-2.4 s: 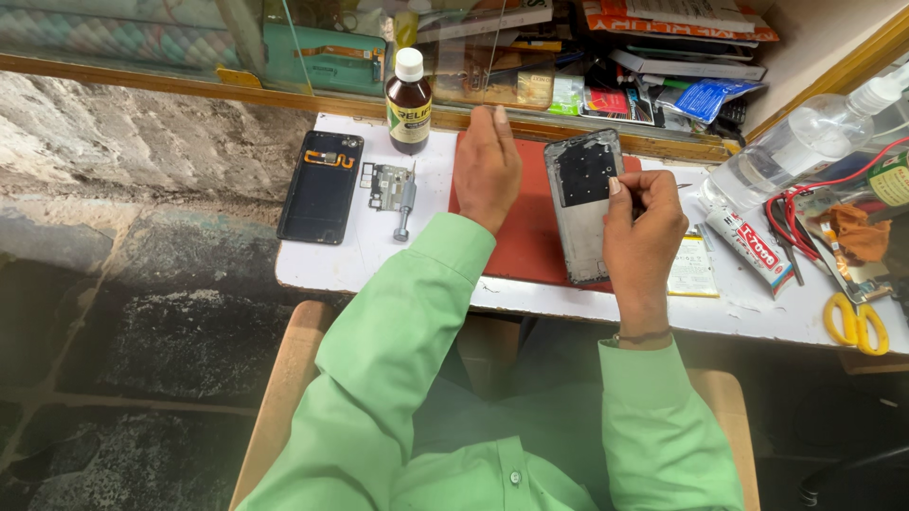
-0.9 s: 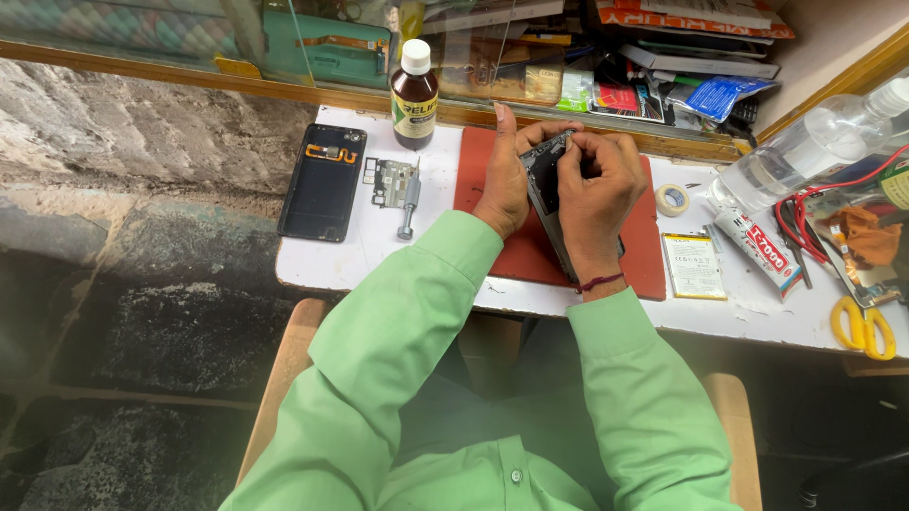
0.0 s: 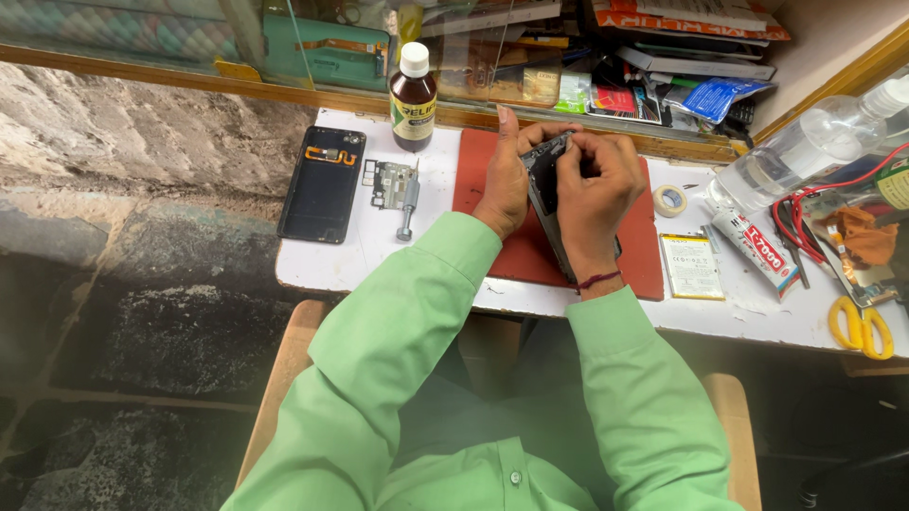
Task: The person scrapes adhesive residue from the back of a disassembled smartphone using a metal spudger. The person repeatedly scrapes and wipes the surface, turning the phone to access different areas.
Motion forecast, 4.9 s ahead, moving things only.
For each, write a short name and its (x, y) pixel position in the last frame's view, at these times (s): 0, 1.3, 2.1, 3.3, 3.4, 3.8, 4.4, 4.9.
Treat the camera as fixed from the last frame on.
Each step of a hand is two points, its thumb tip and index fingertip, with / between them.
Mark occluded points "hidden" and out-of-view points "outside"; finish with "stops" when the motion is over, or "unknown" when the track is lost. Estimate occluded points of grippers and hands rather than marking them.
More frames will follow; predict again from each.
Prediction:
disassembled smartphone frame: (554, 199) (584, 202) (586, 217) (587, 217) (589, 217) (576, 218) (572, 205) (569, 209)
T-7000 glue tube: (758, 250) (758, 250) (758, 250) (758, 250) (758, 250) (758, 250) (758, 250) (781, 233)
left hand: (497, 108)/(575, 131) (545, 168)/(546, 141) (528, 198)/(530, 185) (530, 198)/(537, 188) (530, 197)/(535, 189) (533, 205)/(537, 190) (529, 194)/(532, 183) (528, 207)/(512, 173)
right hand: (568, 145)/(570, 140) (631, 188)/(637, 187) (534, 187)/(538, 184) (530, 192)/(534, 189) (531, 192)/(535, 188) (629, 195)/(629, 191) (740, 247)/(744, 243) (741, 255)/(732, 237)

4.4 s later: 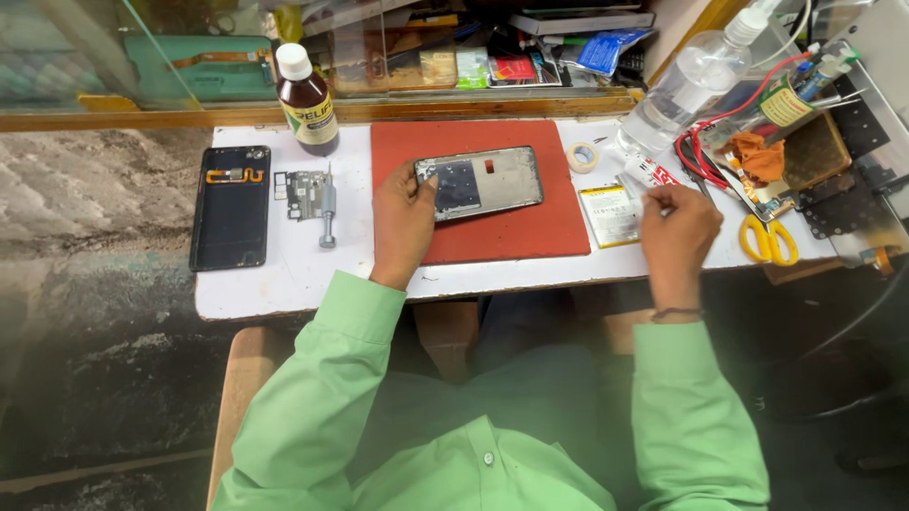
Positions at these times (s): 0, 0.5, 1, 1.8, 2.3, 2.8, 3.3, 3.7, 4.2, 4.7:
disassembled smartphone frame: (479, 183) (479, 188) (471, 190) (474, 189) (472, 192) (460, 204) (469, 202) (470, 202) (466, 203) (461, 199)
small metal scraper blade: (625, 196) (625, 196) (625, 196) (652, 228) (648, 238) (502, 180) (515, 167) (511, 170) (505, 160) hidden
left hand: (434, 179)/(436, 168) (437, 193)/(417, 162) (438, 192)/(415, 160) (432, 194)/(410, 162) (436, 218)/(409, 176) (445, 246)/(392, 176) (449, 255)/(398, 183) (448, 256)/(391, 183) (443, 253)/(389, 184) (417, 240)/(392, 186)
right hand: (644, 195)/(647, 191) (647, 203)/(636, 188) (689, 270)/(689, 243) (672, 260)/(661, 238) (658, 254)/(664, 254) (510, 193)/(515, 170) (520, 168)/(520, 157) (513, 168)/(516, 144) (511, 163)/(516, 156) (412, 208)/(420, 205)

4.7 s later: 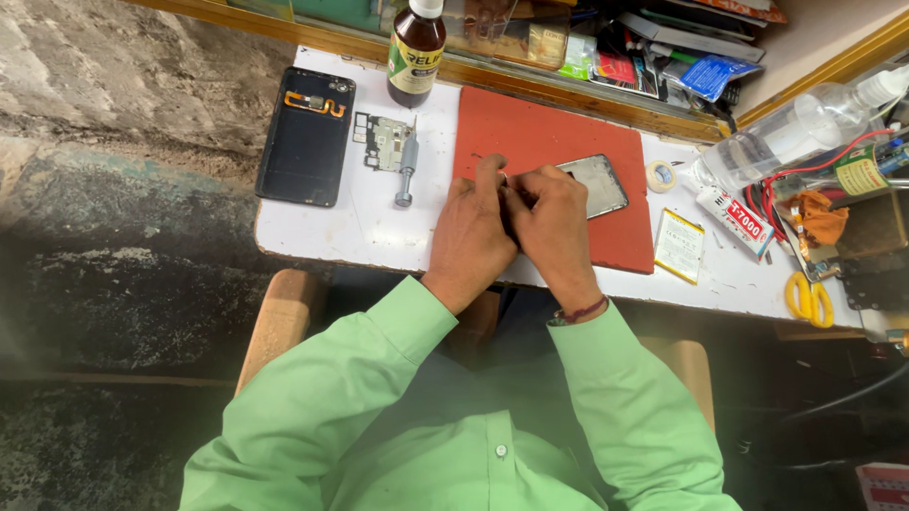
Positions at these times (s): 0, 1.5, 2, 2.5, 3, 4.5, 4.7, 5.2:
small metal scraper blade: hidden hidden hidden hidden (566, 165) (606, 184) (620, 187) (654, 195)
left hand: (509, 223)/(502, 162) (525, 236)/(500, 168) (520, 227)/(502, 171) (527, 231)/(500, 170) (532, 239)/(499, 171) (523, 192)/(498, 129) (578, 187)/(548, 142) (615, 160)/(597, 152)
right hand: (510, 189)/(517, 188) (554, 177)/(558, 176) (533, 185)/(537, 184) (542, 181)/(548, 177) (571, 166)/(575, 164) (609, 216)/(613, 212) (626, 210)/(630, 201) (663, 203)/(665, 194)

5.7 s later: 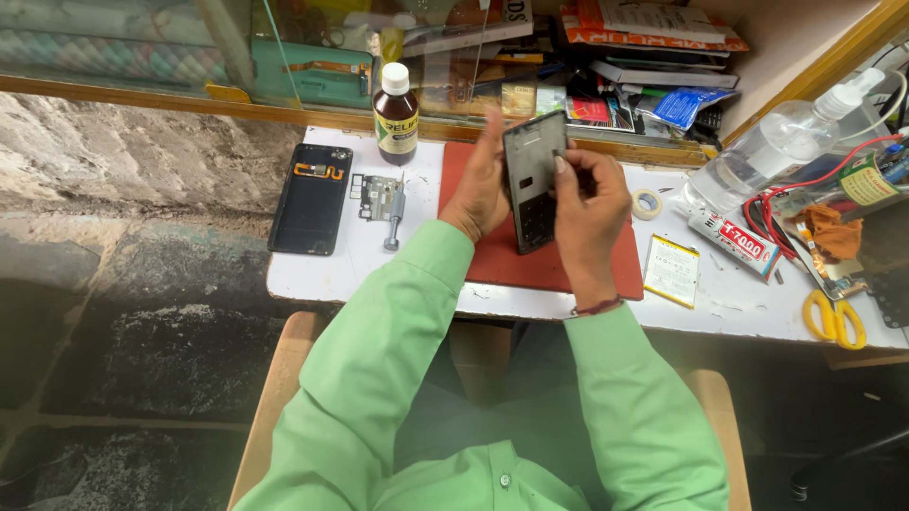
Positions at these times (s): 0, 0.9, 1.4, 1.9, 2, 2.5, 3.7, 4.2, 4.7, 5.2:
disassembled smartphone frame: (538, 182) (503, 178) (507, 162) (507, 184) (508, 182) (508, 174) (508, 172) (535, 232) (528, 232) (528, 226)
small metal scraper blade: hidden hidden hidden hidden hidden hidden hidden hidden (581, 196) (506, 216)
left hand: (497, 117)/(551, 125) (466, 113)/(521, 108) (470, 115)/(521, 112) (472, 116)/(521, 111) (473, 114)/(523, 111) (468, 114)/(522, 112) (460, 119)/(499, 102) (495, 224)/(488, 181) (498, 231)/(496, 210) (500, 231)/(500, 206)
right hand: (559, 163)/(564, 158) (499, 132)/(502, 129) (501, 134)/(504, 135) (492, 152)/(487, 143) (494, 157)/(485, 148) (481, 154)/(481, 147) (553, 161)/(554, 164) (590, 195)/(593, 197) (582, 200)/(585, 198) (521, 219)/(525, 213)

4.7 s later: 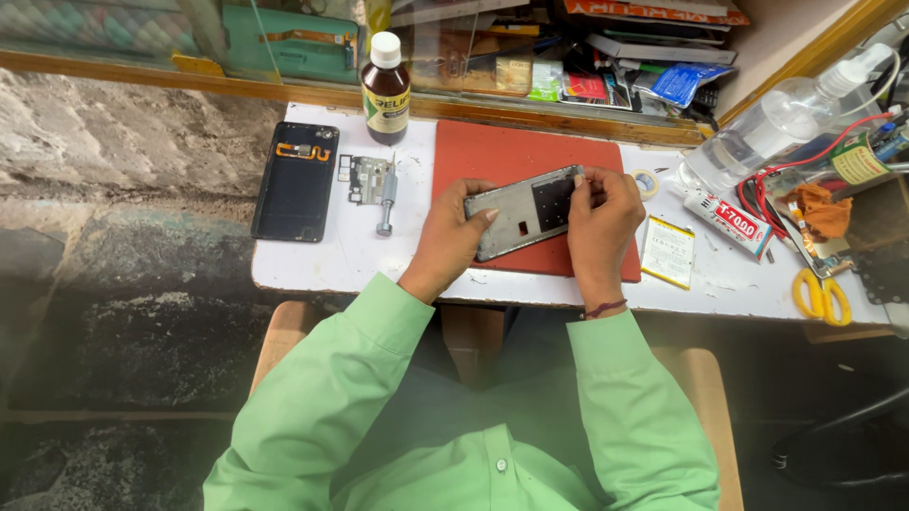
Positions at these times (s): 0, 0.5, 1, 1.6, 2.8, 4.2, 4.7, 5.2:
small metal scraper blade: (579, 175) (503, 196) hidden hidden hidden hidden hidden hidden
left hand: (495, 212)/(493, 190) (497, 212)/(497, 186) (485, 228)/(495, 170) (484, 228)/(482, 164) (489, 224)/(503, 206) (488, 227)/(504, 205) (491, 221)/(505, 204) (495, 222)/(499, 195)
right hand: (581, 179)/(584, 177) (520, 199)/(523, 193) (485, 216)/(484, 203) (487, 209)/(486, 200) (483, 204)/(479, 195) (483, 210)/(483, 199) (485, 203)/(487, 194) (568, 184)/(575, 186)

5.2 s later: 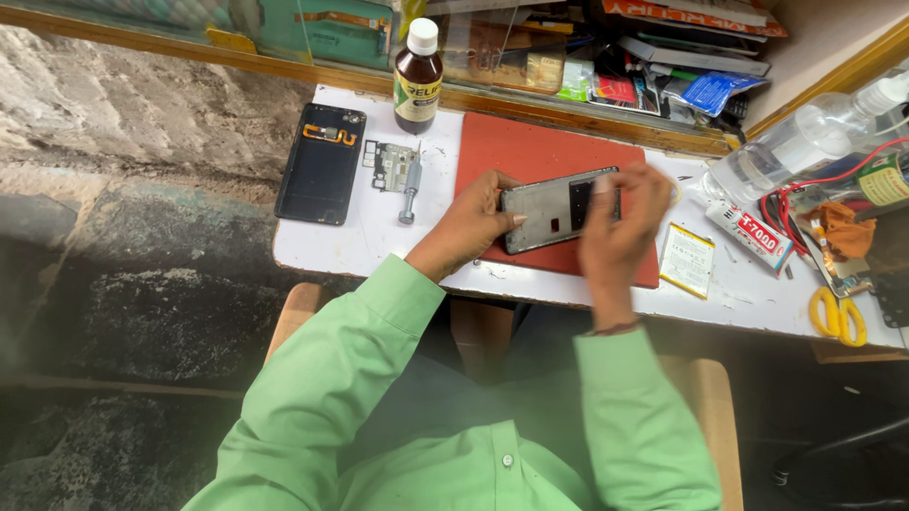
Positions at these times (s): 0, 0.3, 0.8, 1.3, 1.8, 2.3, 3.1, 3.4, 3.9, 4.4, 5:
disassembled smartphone frame: (560, 210) (571, 216) (577, 226) (571, 227) (572, 224) (571, 225) (573, 220) stops
small metal scraper blade: hidden (630, 175) (641, 182) (624, 179) (628, 178) (625, 179) (632, 176) (629, 171) (619, 160) (621, 161) (625, 163)
left hand: (521, 217)/(526, 191) (523, 204)/(515, 180) (503, 191)/(496, 196) (503, 196)/(500, 192) (503, 199)/(498, 192) (503, 205)/(497, 196) (502, 192)/(497, 186) (491, 188)/(493, 187) (496, 193)/(497, 188) (490, 194)/(498, 186) (492, 189)/(490, 190)
right hand: (601, 183)/(608, 186) (627, 182)/(632, 187) (641, 188)/(651, 198) (624, 187)/(636, 197) (627, 187)/(638, 195) (626, 188)/(640, 197) (634, 183)/(643, 192) (629, 178)/(642, 188) (618, 165)/(633, 178) (620, 166)/(635, 180) (625, 170)/(641, 182)

